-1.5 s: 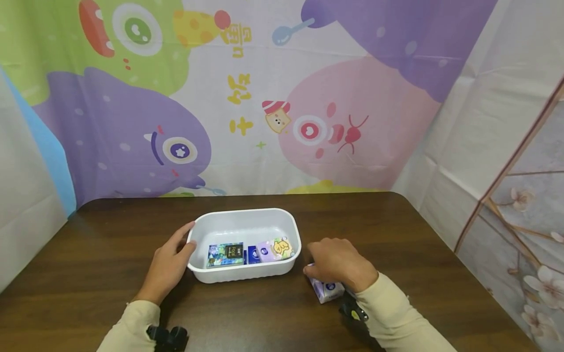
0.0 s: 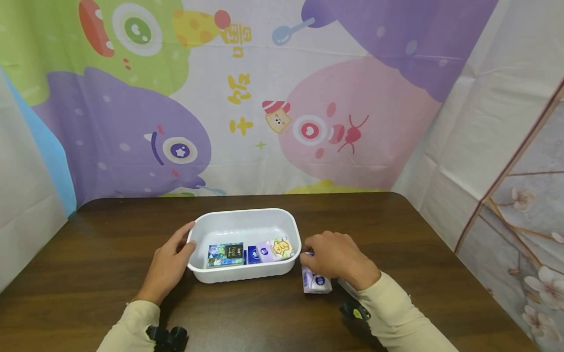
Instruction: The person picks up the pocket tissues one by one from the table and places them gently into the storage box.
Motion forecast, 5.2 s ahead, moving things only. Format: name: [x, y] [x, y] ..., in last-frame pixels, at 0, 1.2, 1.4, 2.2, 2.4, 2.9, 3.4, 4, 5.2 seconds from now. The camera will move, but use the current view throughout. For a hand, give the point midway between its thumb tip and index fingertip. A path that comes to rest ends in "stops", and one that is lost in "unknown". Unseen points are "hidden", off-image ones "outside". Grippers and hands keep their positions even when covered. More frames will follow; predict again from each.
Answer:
purple pocket tissue pack with orange cartoon character: [316, 275] [310, 256] [303, 252] [272, 226] [268, 222] [262, 217] [262, 223] [259, 230] [256, 231]
right hand: [302, 253] [299, 234] [294, 230] [269, 209] [265, 205] [261, 203] [260, 209] [258, 213] [254, 215]

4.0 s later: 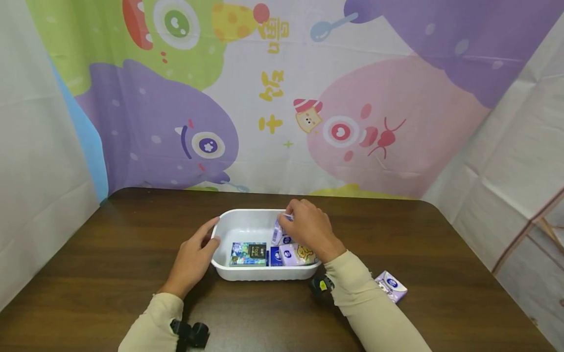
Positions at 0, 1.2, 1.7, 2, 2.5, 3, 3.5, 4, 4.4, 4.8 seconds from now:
right hand: [282, 214] [278, 216] [277, 219] [276, 223] [277, 226] [278, 224] [285, 226] [298, 229] [316, 236] [325, 238]

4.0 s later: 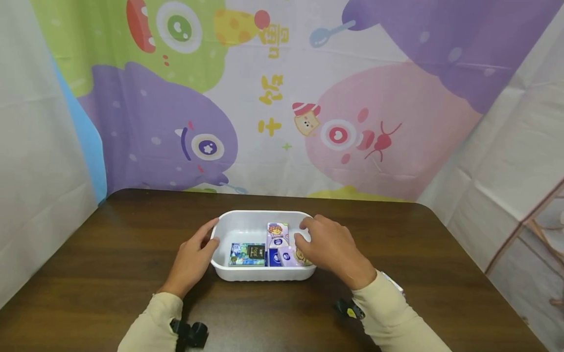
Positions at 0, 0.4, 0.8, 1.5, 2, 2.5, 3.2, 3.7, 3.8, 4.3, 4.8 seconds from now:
purple pocket tissue pack with white and red cartoon character: [393, 286] [393, 286] [393, 286] [393, 286] [393, 286] [393, 286] [382, 291] [374, 289] [371, 288] [358, 283] [355, 281]
right hand: [296, 230] [314, 236] [322, 239] [337, 252] [348, 257] [356, 259] [365, 270] [359, 265] [357, 263] [347, 259] [343, 260]

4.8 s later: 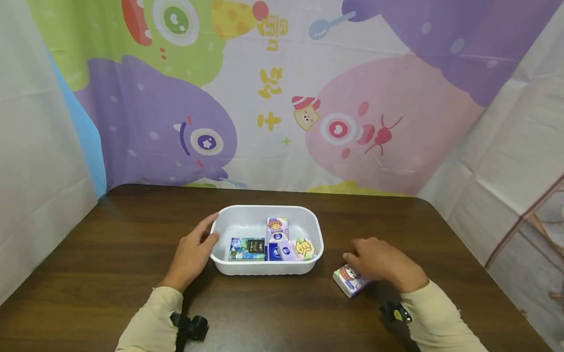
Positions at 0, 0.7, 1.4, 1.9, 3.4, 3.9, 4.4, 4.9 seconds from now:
purple pocket tissue pack with white and red cartoon character: [353, 277] [348, 280] [349, 274] [349, 256] [324, 228] [311, 225] [301, 220] [296, 220]
right hand: [342, 255] [342, 278] [342, 274] [342, 254] [320, 225] [308, 223] [300, 219] [293, 217]

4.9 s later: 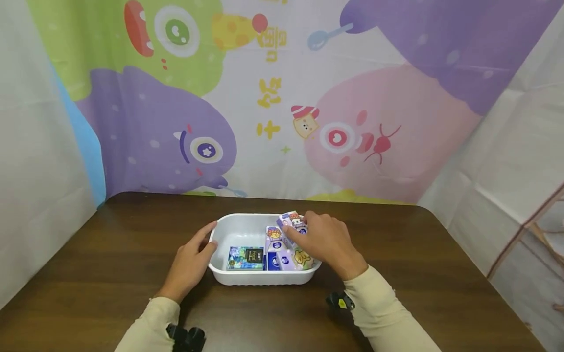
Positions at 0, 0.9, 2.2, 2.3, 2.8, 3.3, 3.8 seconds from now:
purple pocket tissue pack with white and red cartoon character: [294, 228] [290, 229] [285, 232] [284, 232] [279, 235] stops
right hand: [292, 225] [288, 230] [283, 233] [283, 234] [284, 236] [288, 233] [301, 232]

